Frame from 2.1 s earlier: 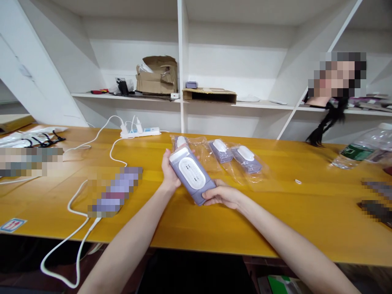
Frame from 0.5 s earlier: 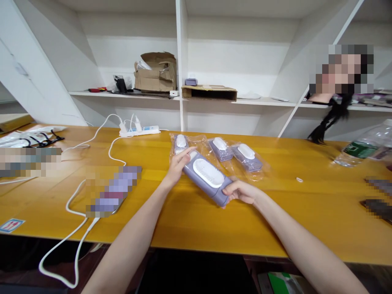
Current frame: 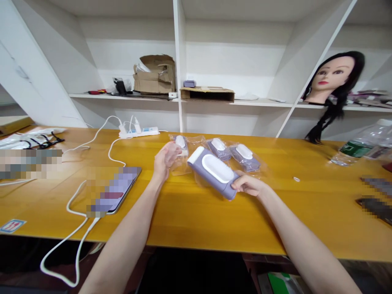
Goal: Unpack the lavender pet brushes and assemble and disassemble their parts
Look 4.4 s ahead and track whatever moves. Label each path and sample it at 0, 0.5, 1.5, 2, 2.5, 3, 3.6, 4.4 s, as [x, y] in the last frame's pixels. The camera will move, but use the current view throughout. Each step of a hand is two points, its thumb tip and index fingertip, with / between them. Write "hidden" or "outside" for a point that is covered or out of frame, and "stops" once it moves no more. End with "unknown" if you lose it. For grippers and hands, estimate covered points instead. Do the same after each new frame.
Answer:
lavender pet brush body: [214, 173] [223, 160] [225, 157] [210, 169] [216, 163] [219, 162] [203, 157] [211, 161]
translucent pink cap: [174, 154] [197, 193] stops
lavender end cap: [232, 187] [235, 175] [236, 173] [226, 185] [238, 167] [240, 166] [217, 177] [216, 186]
white lint roller: [196, 155] [210, 140] [212, 137] [193, 150] [195, 160] [198, 159] [191, 135] [206, 135]
white oval brush insert: [217, 168] [225, 154] [227, 151] [211, 165] [218, 160] [221, 160] [204, 155] [215, 163]
left hand: [172, 148]/[178, 144] [199, 192]/[208, 193] [192, 166]/[192, 166] [194, 153]/[198, 150] [199, 165]/[198, 151] [204, 166]/[199, 149] [207, 164]/[203, 153] [213, 173]/[208, 155]
right hand: [233, 188]/[223, 181] [234, 174]/[230, 174] [233, 171]/[230, 173] [225, 186]/[219, 181] [233, 157]/[230, 164] [236, 155]/[231, 162] [214, 175]/[211, 173] [217, 190]/[219, 185]

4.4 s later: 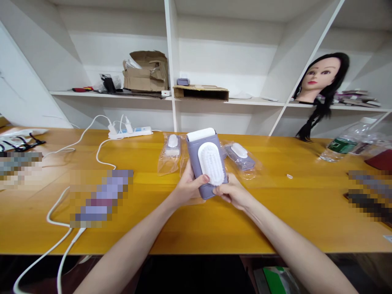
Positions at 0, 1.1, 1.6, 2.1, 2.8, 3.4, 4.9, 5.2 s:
lavender pet brush body: [207, 161] [194, 162] [195, 163] [173, 154] [160, 154] [187, 158] hidden [219, 167]
translucent pink cap: [194, 201] [194, 201] [194, 201] [194, 201] [194, 201] [194, 201] [193, 195] [210, 194]
lavender end cap: [213, 187] [207, 189] [207, 190] [201, 190] [225, 179] [224, 188] [231, 180] [231, 180]
white lint roller: [201, 134] [181, 138] [182, 139] hidden hidden hidden hidden hidden
white oval brush insert: [211, 163] [196, 160] [198, 162] [172, 147] [161, 147] [185, 154] hidden [221, 159]
left hand: [208, 174]/[204, 155] [190, 156]/[200, 152] [195, 163]/[198, 152] [168, 148]/[175, 144] [157, 148]/[161, 144] [176, 149]/[189, 147] [192, 183]/[193, 176] [197, 177]/[198, 173]
right hand: [214, 191]/[215, 186] [207, 191]/[214, 190] [204, 194]/[207, 190] [197, 210]/[196, 192] [225, 185]/[228, 180] [223, 184]/[228, 184] unknown

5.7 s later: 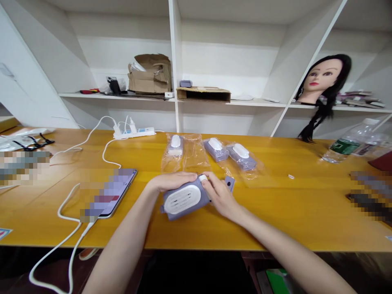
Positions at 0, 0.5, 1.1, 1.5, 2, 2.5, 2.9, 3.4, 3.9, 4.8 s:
lavender pet brush body: [186, 200] [183, 201] [191, 204] [190, 203] [192, 202] [194, 203] [195, 198] [183, 168] [183, 166] [184, 169]
white lint roller: [203, 180] [205, 193] [211, 191] [210, 188] [213, 188] [216, 190] [221, 175] [216, 176] [202, 188] [202, 191]
white oval brush insert: [183, 199] [180, 199] [189, 202] [189, 200] [189, 200] [191, 202] [192, 196] [182, 169] [180, 166] [181, 166]
left hand: [201, 177]/[203, 181] [201, 183]/[201, 189] [209, 181]/[212, 184] [208, 181]/[210, 184] [208, 179]/[206, 185] [209, 181]/[208, 186] [209, 173]/[206, 180] [175, 148]/[177, 150] [170, 147]/[173, 149] [176, 150]/[179, 154]
right hand: [204, 178]/[201, 179] [203, 181]/[205, 190] [206, 175]/[208, 182] [205, 176]/[206, 182] [208, 175]/[210, 181] [207, 177]/[211, 183] [224, 163]/[224, 170] [217, 166]/[217, 169] [198, 191]/[204, 187] [194, 196]/[201, 178]

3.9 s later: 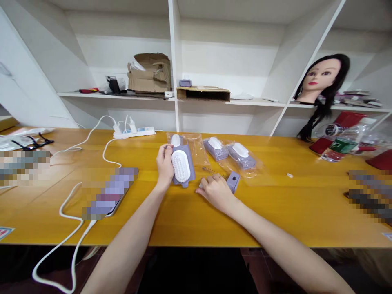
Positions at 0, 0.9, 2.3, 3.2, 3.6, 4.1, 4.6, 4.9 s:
lavender pet brush body: [183, 165] [185, 168] [182, 168] [177, 162] [192, 178] [198, 160] [210, 170] [211, 169]
white lint roller: [203, 187] [203, 190] [246, 190] hidden hidden [243, 192] stops
white oval brush insert: [181, 165] [181, 165] [179, 164] [165, 159] [182, 169] [199, 155] [218, 163] [219, 162]
left hand: [170, 146]/[173, 149] [177, 149]/[179, 154] [174, 148]/[176, 154] [174, 153]/[182, 152] [191, 154]/[192, 160] [184, 147]/[184, 153] [200, 167]/[207, 152] [205, 169]/[208, 158]
right hand: [198, 190]/[204, 186] [194, 195]/[201, 177] [243, 178]/[246, 181] [218, 170]/[219, 172] [210, 166]/[211, 157] [200, 181]/[215, 147] [224, 185]/[214, 151] [224, 184]/[217, 148]

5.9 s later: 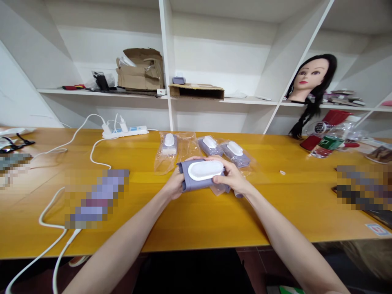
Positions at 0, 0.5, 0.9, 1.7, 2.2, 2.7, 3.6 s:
lavender pet brush body: [200, 174] [202, 175] [201, 173] [202, 172] [202, 173] [202, 176] [190, 175]
white oval brush insert: [205, 170] [204, 173] [203, 169] [204, 167] [201, 170] [200, 173] [196, 172]
left hand: [199, 173]/[202, 156] [200, 173]/[201, 160] [197, 173]/[200, 158] [197, 169]/[197, 158] [198, 172]/[197, 160] [199, 169]/[200, 163] [181, 158]/[191, 160]
right hand: [212, 180]/[205, 159] [213, 183]/[204, 161] [215, 186]/[205, 158] [209, 187]/[204, 158] [212, 182]/[204, 158] [211, 186]/[204, 161] [199, 183]/[200, 168]

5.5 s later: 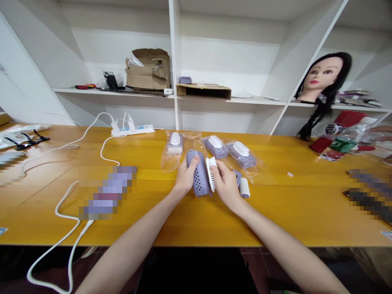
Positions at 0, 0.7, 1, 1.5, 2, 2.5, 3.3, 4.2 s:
lavender pet brush body: [198, 173] [178, 177] [177, 180] [179, 182] [182, 182] [187, 178] [178, 179] [187, 164]
lavender end cap: [237, 177] [237, 177] [237, 177] [234, 181] [218, 181] [215, 177] [215, 177] [218, 178]
white lint roller: [244, 188] [244, 188] [244, 188] [245, 187] [227, 191] [228, 189] [228, 189] [228, 195]
white oval brush insert: [211, 173] [202, 188] [207, 192] [207, 195] stops
left hand: [197, 155]/[198, 158] [178, 157]/[181, 161] [182, 158]/[180, 159] [186, 161]/[182, 155] [193, 166]/[190, 161] [199, 168]/[197, 161] [233, 215]/[235, 201] [192, 165]/[187, 153]
right hand: [213, 167]/[209, 164] [196, 188]/[204, 182] [204, 177]/[209, 173] [239, 168]/[240, 173] [219, 182]/[220, 177] [226, 168]/[227, 171] [227, 162]/[226, 164] [216, 180]/[217, 182]

